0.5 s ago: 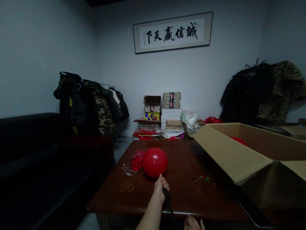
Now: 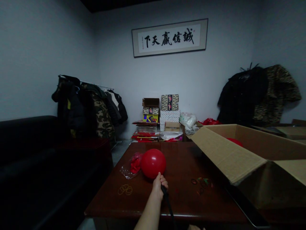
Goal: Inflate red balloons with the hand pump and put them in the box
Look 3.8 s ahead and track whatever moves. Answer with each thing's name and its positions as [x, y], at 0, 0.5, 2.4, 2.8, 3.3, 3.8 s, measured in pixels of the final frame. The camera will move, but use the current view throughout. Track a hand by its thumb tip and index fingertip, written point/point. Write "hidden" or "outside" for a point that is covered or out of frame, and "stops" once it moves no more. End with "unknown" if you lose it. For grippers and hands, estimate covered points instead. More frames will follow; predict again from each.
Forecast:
blue and black hand pump: [170, 208] [173, 215] [170, 214] [167, 211] [166, 215] [168, 221]
left hand: [160, 171]/[160, 178] [162, 178]/[163, 186] [159, 177]/[160, 185] stops

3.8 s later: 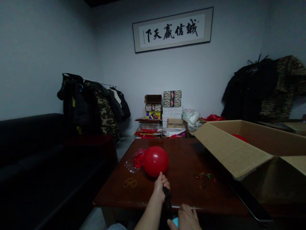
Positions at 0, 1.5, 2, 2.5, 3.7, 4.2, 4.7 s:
blue and black hand pump: [171, 212] [172, 203] [171, 203] [171, 206] [171, 201] [171, 202] [172, 199]
right hand: [172, 218]/[176, 212] [168, 200]/[174, 200] unknown

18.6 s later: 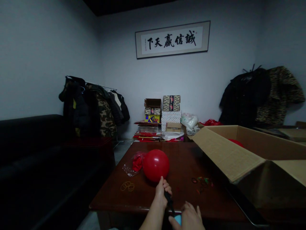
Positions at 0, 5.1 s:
right hand: [171, 213]/[179, 208] [170, 223]/[176, 215]

